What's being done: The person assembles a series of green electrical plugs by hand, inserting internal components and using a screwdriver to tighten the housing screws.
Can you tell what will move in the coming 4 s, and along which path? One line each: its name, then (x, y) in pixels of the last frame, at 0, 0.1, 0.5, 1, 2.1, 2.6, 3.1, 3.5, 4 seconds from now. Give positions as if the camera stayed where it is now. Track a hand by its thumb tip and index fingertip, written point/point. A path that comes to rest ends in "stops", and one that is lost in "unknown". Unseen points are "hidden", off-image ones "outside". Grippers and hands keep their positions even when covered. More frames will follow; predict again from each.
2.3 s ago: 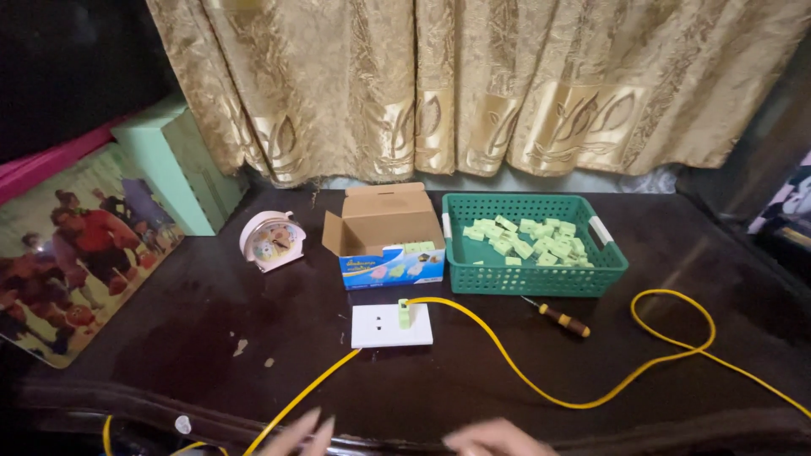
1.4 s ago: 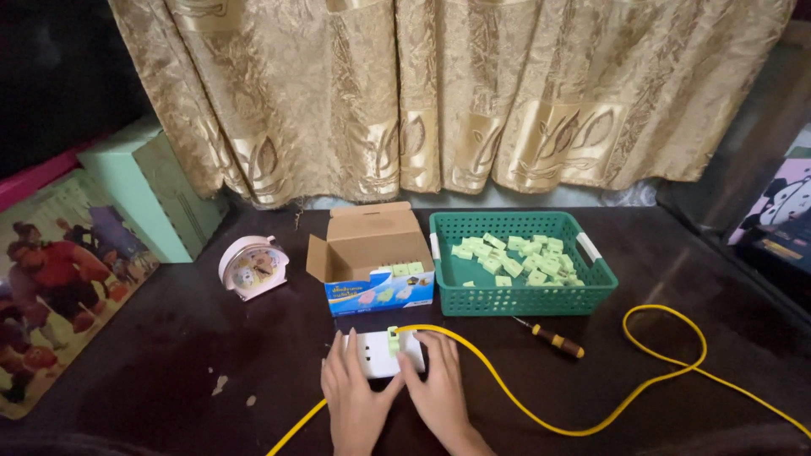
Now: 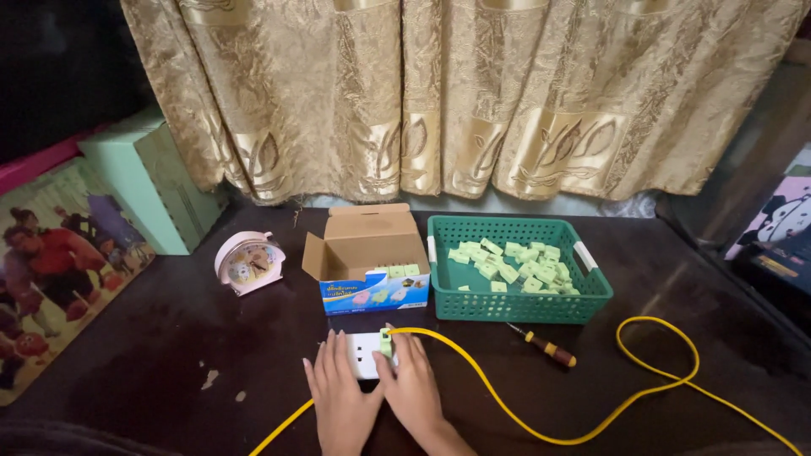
green electrical plug housing: (385, 342) (387, 343) (386, 343) (403, 352) (483, 379) stops
yellow plug cable: (649, 391) (649, 391) (649, 391) (660, 406) (751, 441) stops
brown and yellow screwdriver: (545, 346) (545, 346) (545, 346) (545, 346) (548, 358) (502, 347) (504, 348) (498, 350) (493, 350)
left hand: (381, 367)/(342, 335) (382, 370)/(342, 337) (381, 370)/(341, 336) (396, 375)/(396, 344) (492, 390)/(483, 368) stops
right hand: (377, 354)/(386, 336) (379, 354)/(386, 332) (377, 354)/(386, 341) (398, 363)/(402, 354) (556, 335)/(552, 343) (514, 327)/(507, 329) (520, 329)/(511, 328) (515, 334)/(492, 320) (486, 333)/(502, 331)

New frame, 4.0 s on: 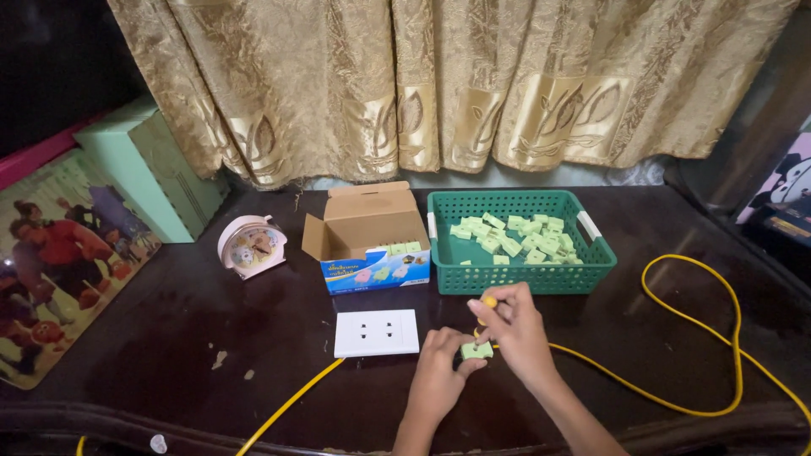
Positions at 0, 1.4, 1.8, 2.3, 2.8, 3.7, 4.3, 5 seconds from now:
brown and yellow screwdriver: (484, 322) (476, 324) (475, 326) (507, 351) (509, 369) (502, 363) (501, 366) hidden
right hand: (475, 305)/(492, 303) (481, 303)/(464, 285) (472, 301)/(455, 295) (511, 357)/(524, 352) (485, 354)/(494, 384) (484, 352)/(502, 383) (479, 363)/(498, 391) (471, 369)/(494, 352)

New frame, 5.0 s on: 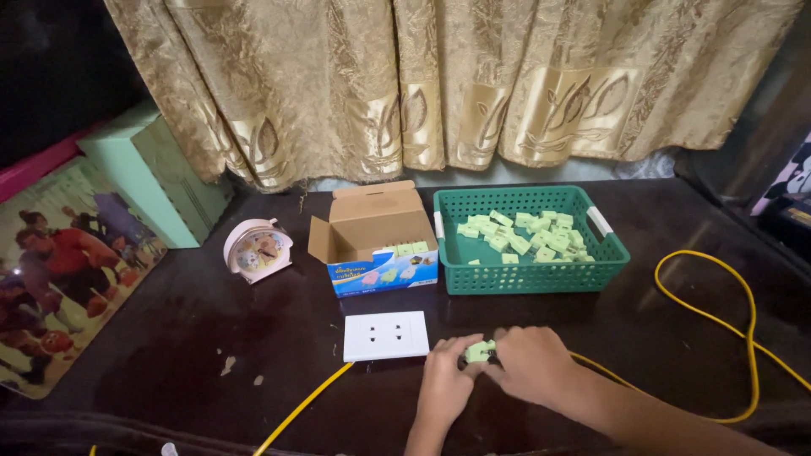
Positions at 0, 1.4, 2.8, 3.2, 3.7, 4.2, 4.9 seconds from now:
brown and yellow screwdriver: hidden (479, 323) (496, 320) (498, 320) (496, 320) (497, 322) (504, 321)
left hand: (480, 364)/(482, 336) (486, 365)/(480, 342) (496, 360)/(491, 333) stops
right hand: (482, 366)/(505, 349) (479, 303)/(460, 287) (507, 297)/(490, 280) (507, 297)/(491, 287) (500, 300)/(487, 299) (499, 299)/(484, 294) (500, 301)/(507, 294)

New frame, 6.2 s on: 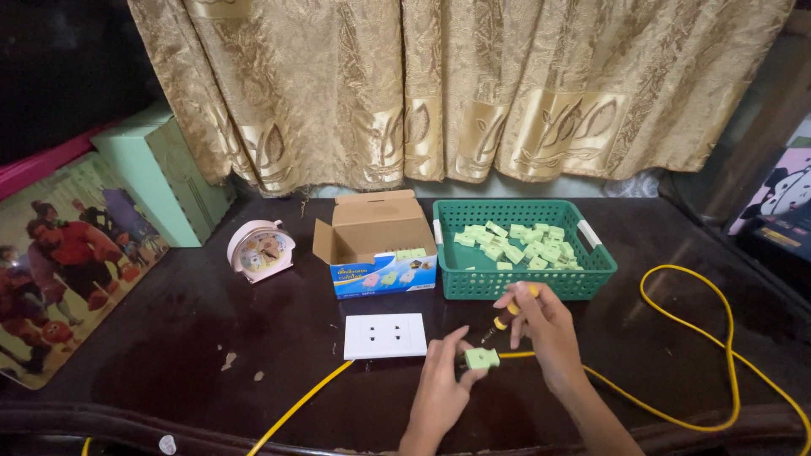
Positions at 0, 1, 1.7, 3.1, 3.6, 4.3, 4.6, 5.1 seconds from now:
green electrical plug housing: (482, 358) (481, 362) (494, 395) (494, 394) (491, 388) (487, 387) stops
yellow plug cable: (736, 409) (736, 409) (736, 409) (736, 409) (736, 409) (763, 422) (761, 425) (763, 431)
brown and yellow screwdriver: (508, 315) (511, 329) (506, 334) (533, 329) (526, 342) stops
left hand: (482, 371)/(468, 329) (479, 374)/(461, 327) (507, 415)/(469, 340) (516, 408)/(481, 352) (504, 401)/(487, 383) (513, 420)/(486, 360) (501, 401)/(477, 352) (472, 370)/(477, 362)
right hand: (519, 286)/(503, 296) (526, 300)/(509, 310) (519, 307)/(504, 318) (543, 340)/(544, 330) (540, 359)/(544, 346) (509, 391)/(509, 387) (505, 383)/(506, 379) (512, 372)/(511, 370)

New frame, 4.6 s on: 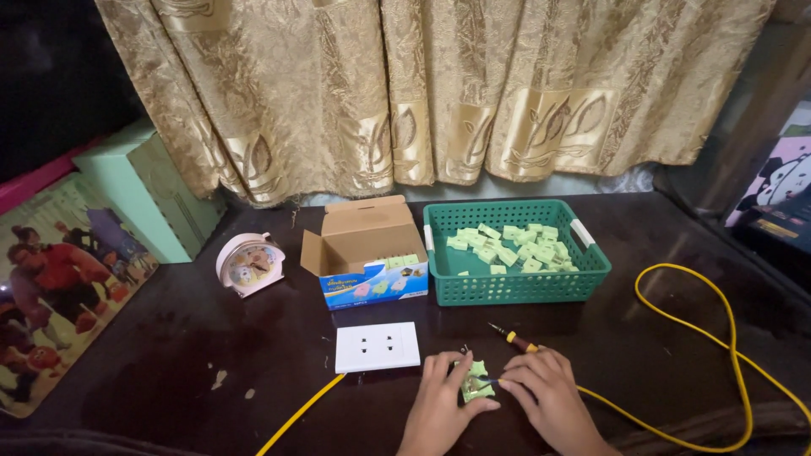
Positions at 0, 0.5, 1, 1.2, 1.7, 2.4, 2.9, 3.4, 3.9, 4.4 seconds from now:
yellow plug cable: (749, 427) (752, 429) (746, 426) (733, 426) (766, 428) stops
brown and yellow screwdriver: (521, 343) (521, 343) (521, 343) (521, 343) (519, 344) (508, 345) (496, 381) (496, 375) (504, 376) (505, 377)
metal plug prong: hidden (472, 369) (466, 370) (465, 371) (445, 370) (449, 354) (450, 363) (453, 361) (464, 355) (464, 356)
left hand: (497, 404)/(472, 355) (466, 374)/(471, 365) (457, 372)/(462, 370) (457, 371)/(465, 373) (434, 369)/(434, 375) (442, 366)/(444, 362) (442, 369)/(441, 358) (448, 372)/(448, 363) (462, 367)/(464, 358) (461, 371)/(462, 360)
right hand: (501, 386)/(502, 382) (507, 374)/(507, 371) (503, 373)/(500, 373) (495, 373)/(493, 373) (521, 340)/(527, 329) (507, 350)/(505, 345) (480, 388)/(492, 376) (481, 381)/(492, 369) (482, 382)/(493, 352) (490, 380)/(499, 368)

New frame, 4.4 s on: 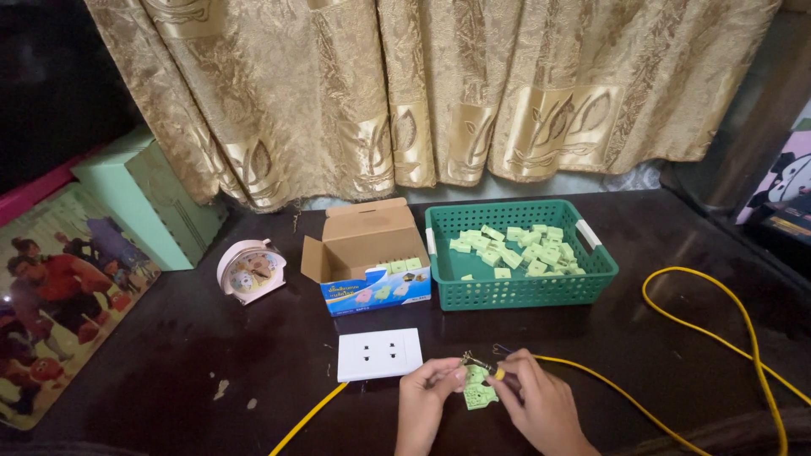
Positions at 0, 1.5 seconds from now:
right hand: (492, 382)/(502, 370) (489, 386)/(493, 351)

